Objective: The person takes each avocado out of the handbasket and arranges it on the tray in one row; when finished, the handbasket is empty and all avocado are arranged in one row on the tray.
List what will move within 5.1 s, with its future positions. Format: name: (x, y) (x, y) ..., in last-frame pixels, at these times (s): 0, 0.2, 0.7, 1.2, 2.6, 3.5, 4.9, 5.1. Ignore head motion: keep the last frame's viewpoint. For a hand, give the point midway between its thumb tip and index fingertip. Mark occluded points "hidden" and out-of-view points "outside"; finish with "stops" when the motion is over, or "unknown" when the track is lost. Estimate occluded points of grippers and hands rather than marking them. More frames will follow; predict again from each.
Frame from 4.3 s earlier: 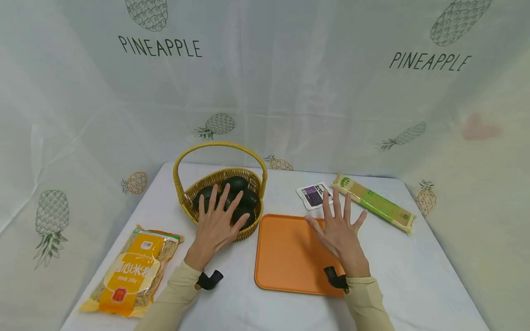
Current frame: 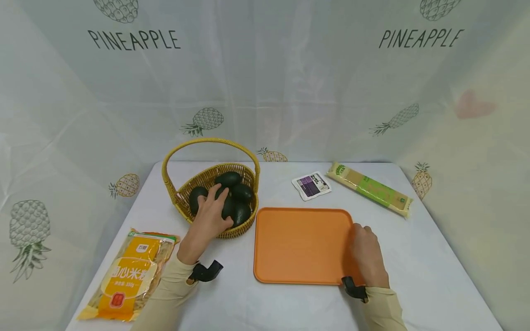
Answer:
dark green avocado: (227, 209) (229, 209) (236, 208) (240, 208) (256, 206) (269, 210) (276, 217) (276, 218)
left hand: (228, 205) (230, 205) (239, 207) (244, 207) (261, 209) (274, 215) (282, 223) (282, 224)

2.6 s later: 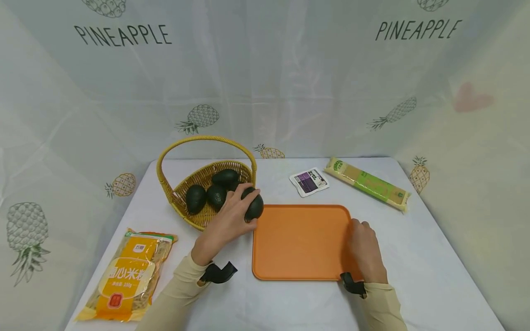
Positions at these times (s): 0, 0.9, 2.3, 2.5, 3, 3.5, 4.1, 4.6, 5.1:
dark green avocado: (253, 204) (266, 208) (273, 215) stops
left hand: (258, 207) (271, 213) (279, 220) stops

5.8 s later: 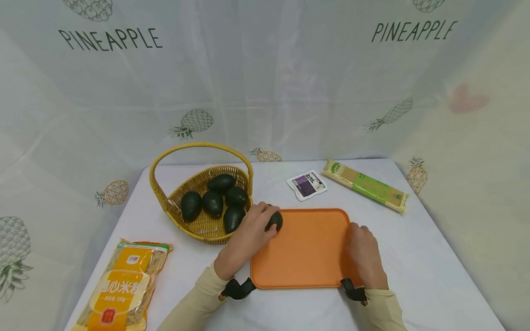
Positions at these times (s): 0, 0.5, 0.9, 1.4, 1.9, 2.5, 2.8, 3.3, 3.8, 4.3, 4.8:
dark green avocado: (234, 219) (234, 219) (234, 219) (240, 215) (238, 216) (237, 216) (235, 216) (233, 215) (233, 210) (240, 209) (247, 208)
left hand: (279, 222) (259, 217) (248, 213) (241, 213) (237, 217) (236, 219) (235, 218) (233, 216) (234, 211) (239, 210) (247, 209)

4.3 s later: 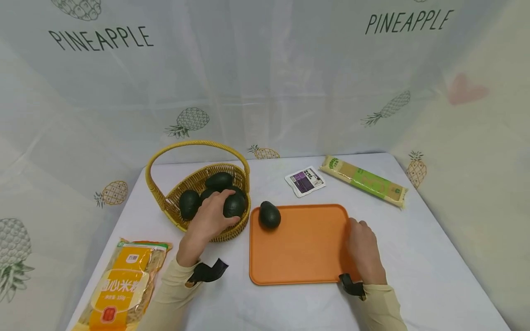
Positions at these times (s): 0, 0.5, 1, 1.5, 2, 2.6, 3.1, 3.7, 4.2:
dark green avocado: (234, 206) (241, 206) (247, 206) (253, 206) (257, 207) (269, 208) (273, 209) (278, 209) (284, 209)
left hand: (235, 207) (243, 207) (250, 207) (255, 207) (260, 206) (272, 210) (277, 210) (282, 211) (289, 210)

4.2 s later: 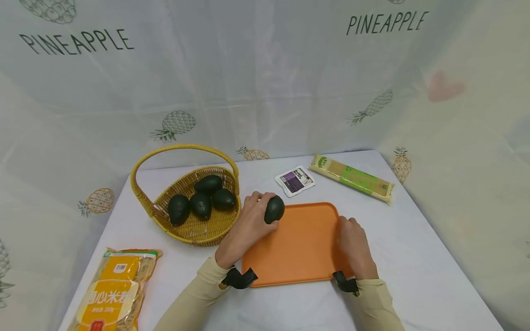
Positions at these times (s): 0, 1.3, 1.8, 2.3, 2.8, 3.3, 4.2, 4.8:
dark green avocado: (274, 210) (285, 212) (286, 212) (283, 216) stops
left hand: (279, 211) (289, 214) (290, 214) (287, 218) (285, 219) (286, 216) (283, 213) (270, 212)

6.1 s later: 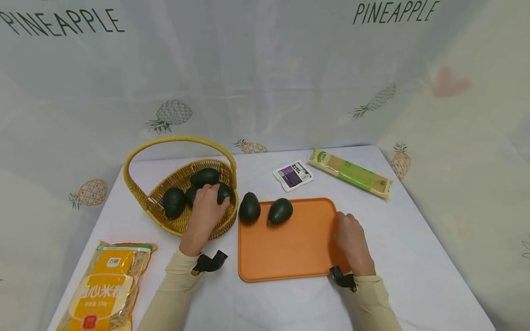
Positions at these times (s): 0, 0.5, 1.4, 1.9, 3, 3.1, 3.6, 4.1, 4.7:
dark green avocado: (192, 196) (202, 195) (202, 197) (206, 200) (208, 206) (209, 206) (214, 199) (216, 202) (228, 204)
left hand: (221, 193) (205, 192) (203, 200) (206, 201) (210, 204) (210, 204) (214, 201) (218, 200) (232, 203)

